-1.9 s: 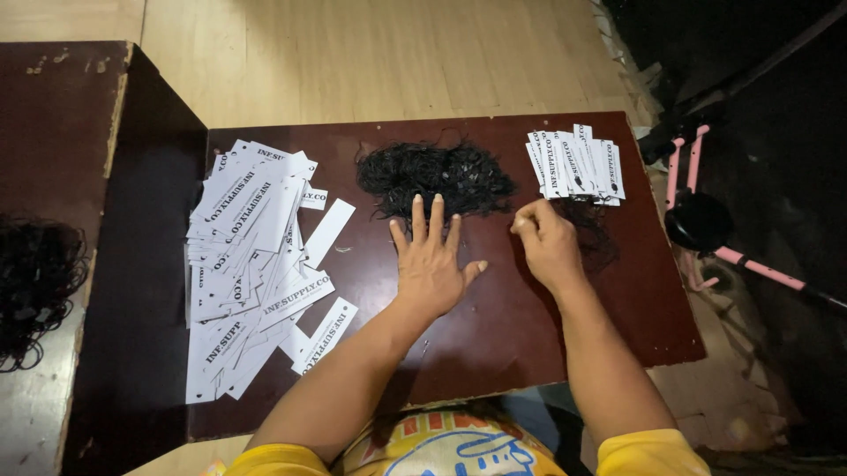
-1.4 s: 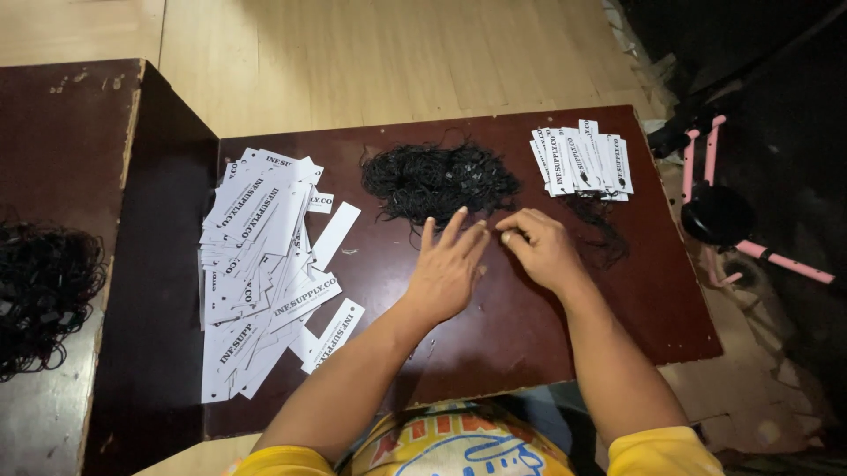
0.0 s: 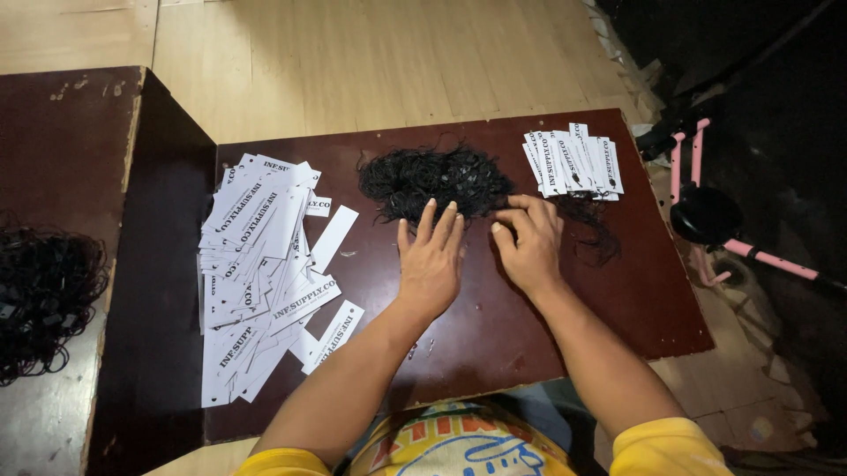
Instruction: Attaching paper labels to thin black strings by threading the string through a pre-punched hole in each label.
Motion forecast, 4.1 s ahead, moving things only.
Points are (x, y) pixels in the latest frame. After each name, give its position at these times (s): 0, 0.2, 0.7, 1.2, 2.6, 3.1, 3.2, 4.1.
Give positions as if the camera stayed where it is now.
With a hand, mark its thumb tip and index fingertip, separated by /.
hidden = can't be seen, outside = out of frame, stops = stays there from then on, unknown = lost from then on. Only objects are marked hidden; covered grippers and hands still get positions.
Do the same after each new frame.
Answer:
thin black string: hidden hidden hidden hidden (478, 217) (480, 230) (479, 242) (470, 230)
left hand: (461, 250)/(460, 218) (463, 253)/(472, 225) (465, 254)/(477, 230) (466, 256)/(485, 237) (444, 232)/(437, 235) (454, 236)/(452, 205) (481, 254)/(479, 213) (450, 241)/(445, 240)
right hand: (498, 227)/(500, 221) (483, 235)/(483, 209) (486, 231)/(488, 226) (486, 232)/(485, 216) (504, 216)/(499, 221) (497, 224)/(495, 234) (480, 239)/(482, 249) (496, 223)/(489, 228)

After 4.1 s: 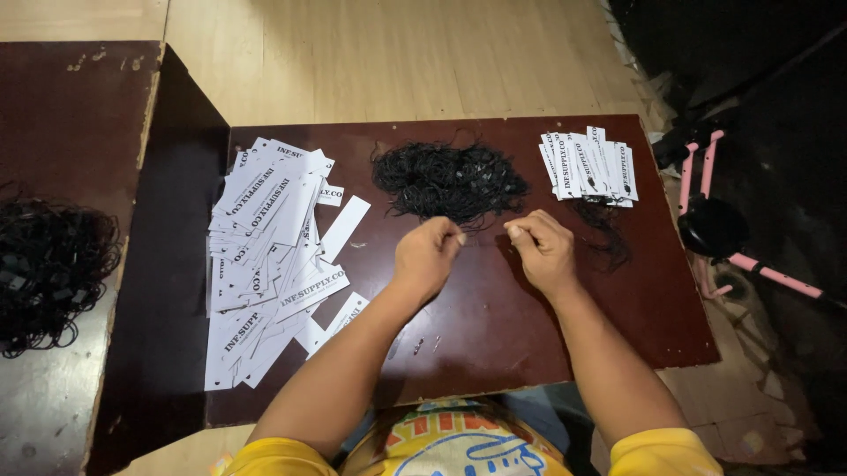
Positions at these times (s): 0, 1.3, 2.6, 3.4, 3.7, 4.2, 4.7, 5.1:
white paper label: hidden hidden hidden hidden hidden (377, 238) (412, 253) (413, 254)
thin black string: (484, 230) (424, 255) (410, 267) (408, 278) (409, 279) (417, 267) (420, 261) (429, 259)
left hand: (462, 239)/(458, 238) (421, 257)/(423, 230) (307, 228)/(289, 225) (306, 232)/(286, 230) (301, 235)/(291, 237) (371, 257)/(372, 230) (398, 255)/(415, 246) (412, 268)/(413, 248)
right hand: (512, 225)/(504, 229) (425, 261)/(424, 257) (414, 277)/(419, 281) (415, 282)/(417, 286) (417, 281)/(418, 286) (425, 265)/(424, 270) (429, 255)/(430, 261) (431, 252)/(438, 259)

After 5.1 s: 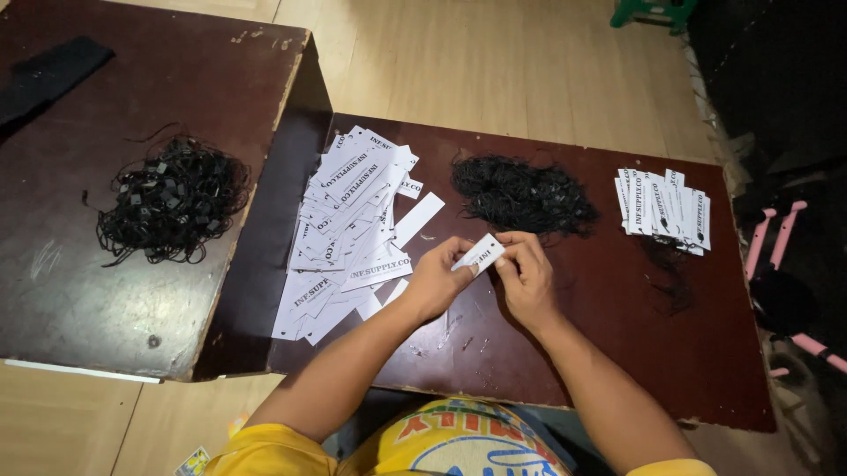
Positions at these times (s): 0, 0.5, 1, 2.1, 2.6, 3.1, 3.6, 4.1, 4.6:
white paper label: (479, 255) (486, 260) (510, 259) (496, 279) (489, 280) (494, 252) (501, 232) (513, 222) (524, 214)
thin black string: (495, 262) (503, 254) (522, 248) (507, 255) (501, 257) (504, 257) (494, 259) (508, 257) (500, 243)
left hand: (475, 268)/(478, 250) (487, 261)/(499, 239) (519, 251)/(526, 230) (502, 251)/(505, 252) (497, 246)/(501, 253) (489, 234)/(491, 241) (474, 225)/(476, 230) (502, 257)/(497, 253) (477, 235)/(467, 239)
right hand: (498, 255)/(503, 263) (509, 249)/(509, 256) (532, 241)/(531, 248) (515, 251)/(513, 255) (506, 258)/(499, 245) (514, 251)/(517, 253) (516, 256)/(516, 250) (527, 246)/(527, 242) (536, 240)/(537, 234)

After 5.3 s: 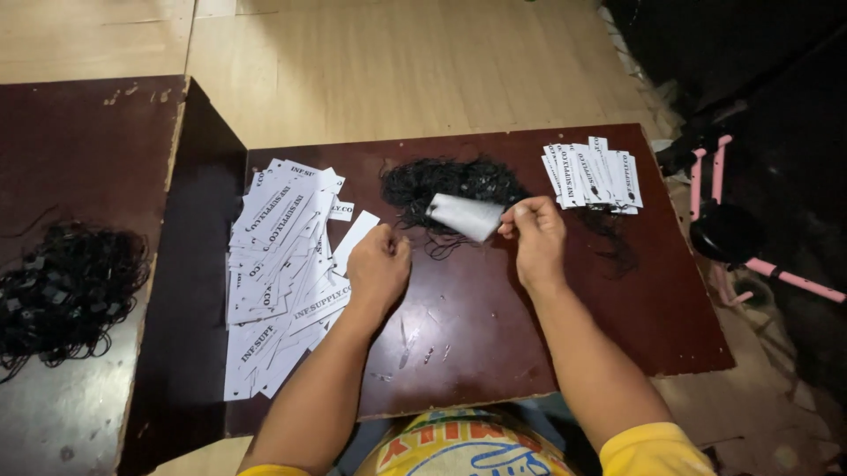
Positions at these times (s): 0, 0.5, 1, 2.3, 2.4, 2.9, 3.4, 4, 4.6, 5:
white paper label: (466, 217) (446, 236) (446, 239) (458, 225) (459, 226) (488, 225) (522, 189) (540, 175) (583, 170) (575, 172)
thin black string: (450, 243) (444, 254) (447, 285) (449, 285) (451, 285) (467, 289) (487, 264) (497, 257) (542, 252) (533, 261)
left hand: (403, 245)/(392, 255) (408, 233)/(408, 243) (448, 296)/(444, 298) (442, 255)/(441, 259) (446, 256)/(445, 259) (463, 271)/(464, 276) (470, 288)/(472, 289) (468, 296)/(475, 289) stops
right hand: (519, 209)/(516, 210) (473, 240)/(472, 232) (495, 248)/(448, 222) (456, 290)/(457, 283) (448, 272)/(450, 256) (472, 247)/(468, 234) (517, 213)/(516, 206) (533, 204)/(536, 193) (585, 196)/(593, 181) (576, 197)/(590, 180)

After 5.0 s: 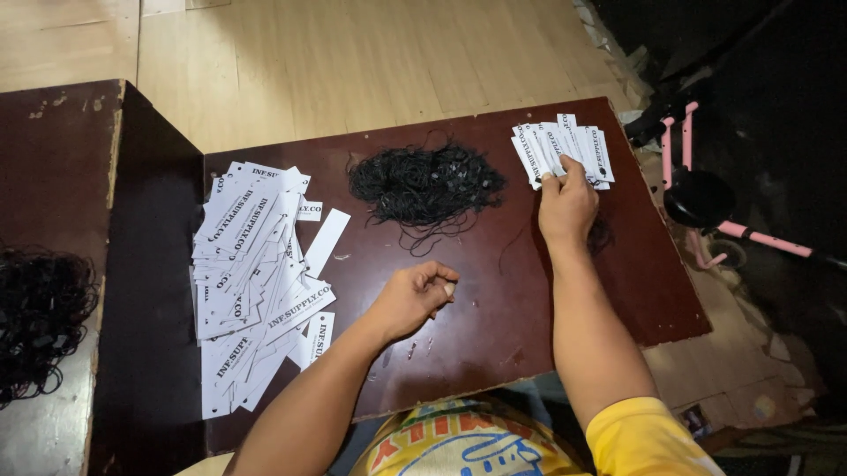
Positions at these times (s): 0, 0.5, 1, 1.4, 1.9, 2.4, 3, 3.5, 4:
left hand: (448, 289)/(456, 278) (448, 286)/(454, 274) (387, 239)/(390, 233) (399, 244)/(397, 235) (411, 259)/(405, 247) (413, 259)/(404, 249) (416, 259)/(409, 250) stops
right hand: (549, 178)/(562, 160) (536, 179)/(537, 165) (475, 232)/(463, 233) (497, 211)/(491, 210) (505, 212)/(497, 208) (496, 212)/(497, 206) (491, 218)/(497, 205) (498, 217)/(502, 209) (503, 212)/(508, 207)

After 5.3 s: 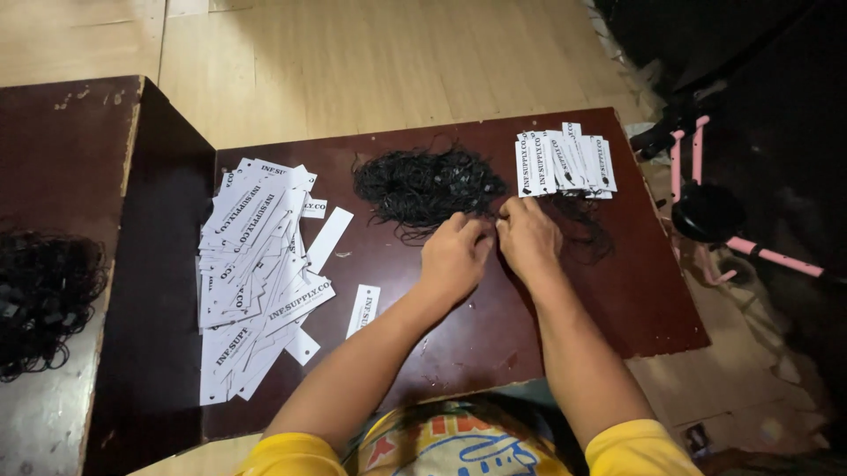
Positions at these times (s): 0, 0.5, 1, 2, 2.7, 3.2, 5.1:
thin black string: (498, 216) (500, 210) (520, 200) (488, 210) (479, 217) (471, 223) hidden
left hand: (490, 239)/(485, 232) (489, 230)/(490, 204) (482, 204)/(483, 200) (467, 214)/(465, 219) (453, 208)/(454, 212) (469, 225)/(474, 205) (484, 251)/(481, 247)
right hand: (500, 223)/(505, 216) (513, 207)/(515, 206) (555, 199)/(547, 193) (512, 208)/(509, 220) (504, 210)/(503, 203) (475, 229)/(472, 223) (397, 295)/(398, 299)

